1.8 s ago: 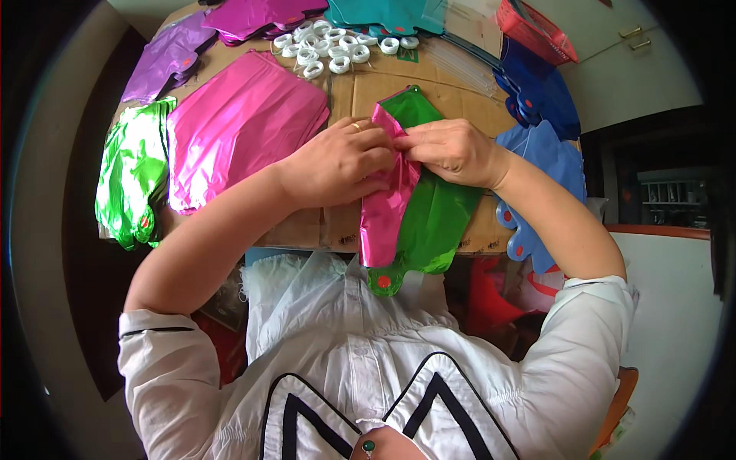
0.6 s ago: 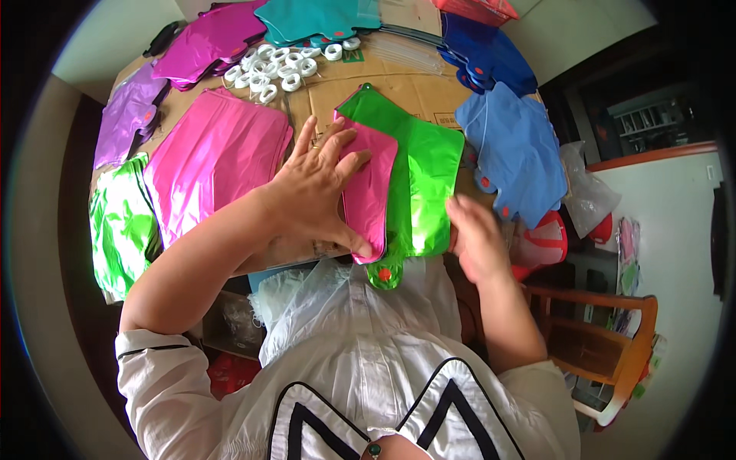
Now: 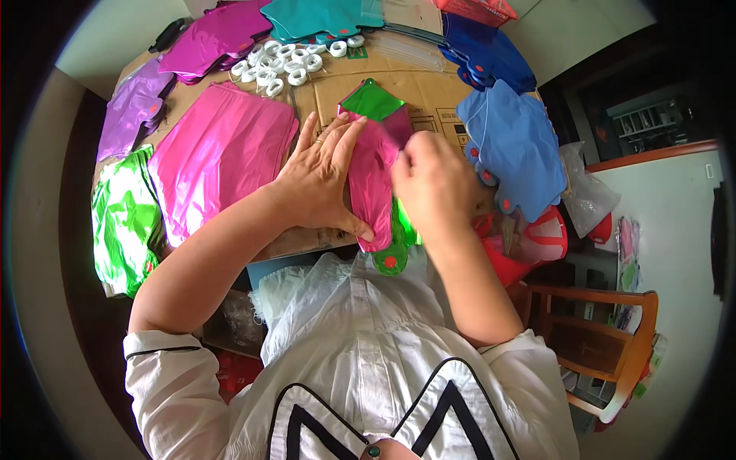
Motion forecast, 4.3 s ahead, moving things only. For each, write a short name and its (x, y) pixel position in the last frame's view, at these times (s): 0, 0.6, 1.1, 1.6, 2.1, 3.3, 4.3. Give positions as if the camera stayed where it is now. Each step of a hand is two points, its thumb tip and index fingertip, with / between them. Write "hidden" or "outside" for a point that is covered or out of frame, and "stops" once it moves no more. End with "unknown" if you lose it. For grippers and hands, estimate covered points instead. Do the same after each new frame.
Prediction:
left hand: (368, 235)/(359, 117) (366, 233)/(362, 120) (363, 236)/(376, 130) (361, 240)/(373, 141) stops
right hand: (404, 155)/(411, 155) (366, 185)/(366, 169) (375, 182)/(365, 158) (379, 152)/(377, 116) (412, 234)/(412, 186) (400, 161)/(405, 131) (405, 136)/(408, 151)

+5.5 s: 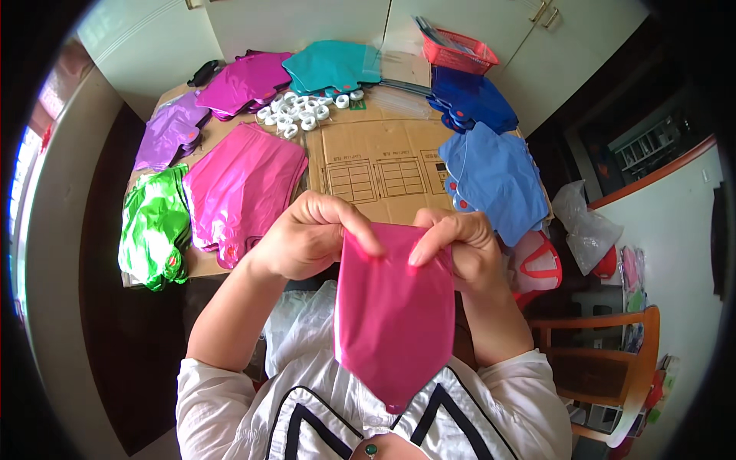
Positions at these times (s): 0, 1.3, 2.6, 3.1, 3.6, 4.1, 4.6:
pink and green foil balloon bundle: (394, 310) (377, 264) (386, 221) (390, 223) (471, 155) (487, 174) (522, 167)
cardboard backing card with blue barcode strip: hidden hidden hidden hidden (408, 62) (414, 65) (410, 136)
clear plastic bag: hidden hidden hidden hidden hidden (402, 43) (369, 61)
left hand: (357, 237)/(376, 236) (364, 254)/(364, 263) (366, 242)/(373, 243) (362, 239)/(374, 232) (386, 78)/(389, 72) (398, 83)/(394, 82) (388, 170)/(390, 167)
right hand: (424, 250)/(413, 260) (404, 254)/(405, 271) (393, 243)/(387, 247) (400, 242)/(390, 233) (470, 172)/(465, 165) (488, 187)/(486, 177) (516, 180)/(512, 164)

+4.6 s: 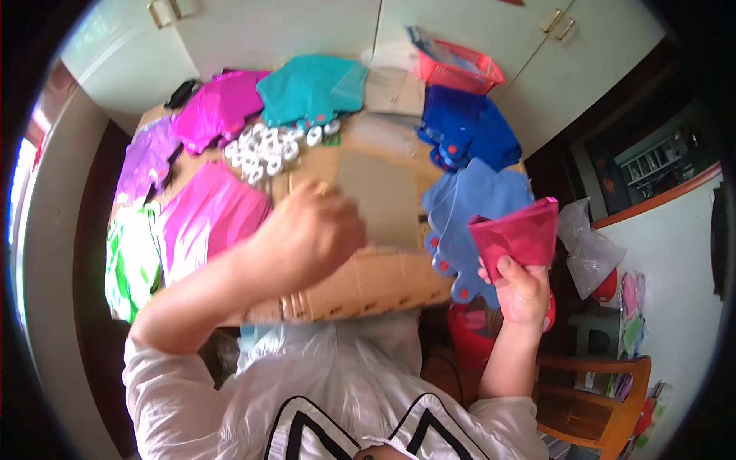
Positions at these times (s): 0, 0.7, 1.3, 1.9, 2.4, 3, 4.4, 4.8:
pink and green foil balloon bundle: (515, 237) (350, 305) (344, 308) (337, 311) (326, 311) (329, 311) (336, 322) (296, 340)
cardboard backing card with blue barcode strip: (377, 201) (340, 275) (350, 273) (347, 275) (352, 274) (352, 275) (339, 301) (298, 321)
clear plastic bag: (351, 78) (351, 78) (351, 78) (351, 78) (351, 78) (351, 78) (367, 69) (335, 242)
left hand: (351, 240)/(352, 238) (337, 330)/(349, 323) (340, 324)/(351, 324) (341, 323)/(350, 323) (333, 322)/(349, 320) (320, 314)/(349, 315) (316, 338)/(330, 338) (284, 359)/(296, 352)
right hand: (504, 255)/(504, 230) (361, 319)/(363, 302) (335, 337)/(311, 305) (344, 332)/(317, 282) (335, 336)/(316, 285) (339, 332)/(317, 287) (369, 90)/(369, 88) (361, 306)/(356, 272)

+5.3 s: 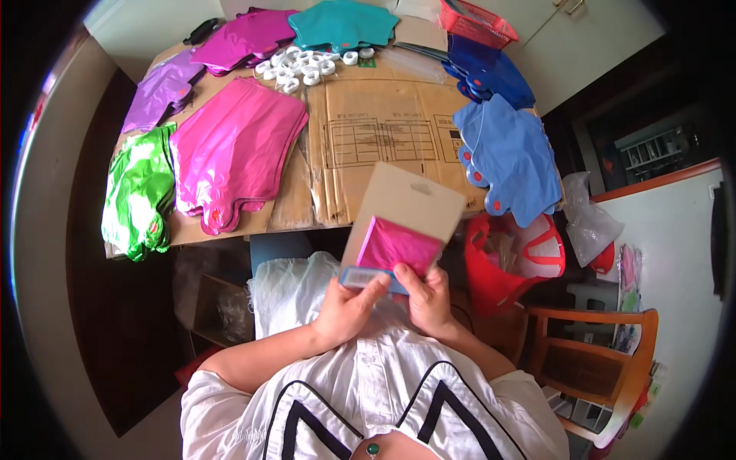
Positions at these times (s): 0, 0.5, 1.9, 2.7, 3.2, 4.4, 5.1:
pink and green foil balloon bundle: (399, 248) (413, 257) (423, 239) (397, 237) (387, 233) (378, 230) (372, 220)
cardboard backing card with blue barcode strip: (404, 228) (398, 248) (411, 230) (393, 226) (381, 222) (372, 219) (364, 209)
clear plastic bag: (374, 147) (380, 150) (385, 169) (383, 179) (368, 159) (365, 183) (361, 188)
left hand: (384, 277)/(392, 285) (357, 176)/(358, 161) (360, 192)/(368, 181) (349, 223)/(359, 209) (359, 229)/(367, 212) (359, 240)/(367, 230) (328, 236)/(357, 231)
right hand: (399, 263)/(394, 264) (430, 264)/(426, 271) (433, 249)/(430, 254) (406, 246)/(404, 239) (391, 245)/(390, 237) (386, 240)/(397, 226) (400, 252)/(393, 238)

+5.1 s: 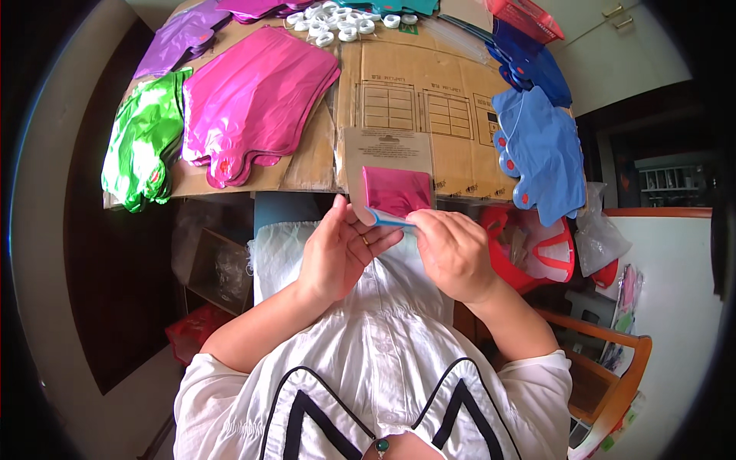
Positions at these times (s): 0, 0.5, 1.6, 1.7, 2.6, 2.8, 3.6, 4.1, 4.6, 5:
pink and green foil balloon bundle: (397, 191) (392, 184) (408, 184) (407, 187) (401, 170) (407, 171) (410, 158) (428, 167) (432, 157) (428, 163)
cardboard backing card with blue barcode strip: (390, 178) (388, 172) (405, 172) (403, 176) (401, 158) (406, 159) (411, 146) (408, 134) (414, 134) (412, 138)
clear plastic bag: (389, 155) (387, 157) (405, 163) (403, 167) (401, 158) (406, 161) (411, 146) (407, 137) (413, 140) (411, 144)
left hand: (346, 202)/(379, 200) (378, 208)/(390, 201) (374, 213)/(383, 211) (372, 213)/(381, 211) (370, 210)/(374, 212) (376, 212)/(377, 217) (395, 97)/(388, 91) (430, 189)/(446, 138) (439, 159)/(428, 151) (430, 149)/(434, 133)
right hand: (422, 230)/(417, 214) (409, 229)/(403, 210) (439, 214)/(437, 209) (438, 217)/(432, 217) (432, 211)/(424, 212) (424, 220)/(418, 217) (428, 205)/(418, 203) stops

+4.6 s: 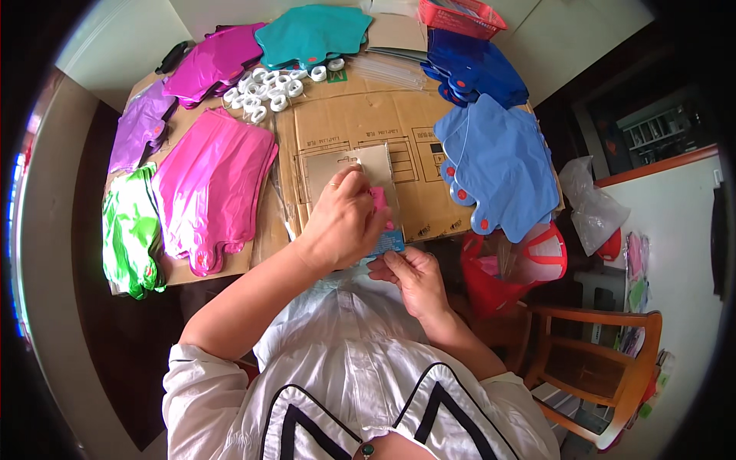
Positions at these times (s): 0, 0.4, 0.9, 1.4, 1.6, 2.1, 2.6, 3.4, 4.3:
pink and green foil balloon bundle: (381, 207) (377, 214) (375, 212) (359, 205) (359, 201) (346, 207) (343, 207) (346, 207) (349, 190)
cardboard backing card with blue barcode strip: (359, 190) (357, 195) (340, 188) (334, 188) (338, 187) (337, 197) (333, 200) (340, 201) (331, 190)
clear plastic bag: (359, 195) (357, 201) (341, 194) (337, 197) (341, 196) (340, 206) (336, 207) (343, 210) (335, 198)
clear plastic straw: hidden hidden hidden hidden hidden (398, 77) (398, 262) (389, 222) (371, 192)
left hand: (384, 212)/(373, 205) (372, 205)/(375, 186) (383, 224)/(373, 174) (361, 237)/(355, 208) (366, 247)/(360, 222) (355, 251)/(358, 231) (352, 251)/(352, 243) (357, 250)/(359, 245) (357, 228)/(371, 206)
right hand: (388, 253)/(378, 258) (388, 254)/(379, 254) (379, 249)/(375, 255) (405, 227)/(416, 227) (419, 93)/(427, 89) (424, 99)/(423, 94) (433, 278)/(436, 270) (400, 212)/(398, 200) (410, 228)/(413, 224)

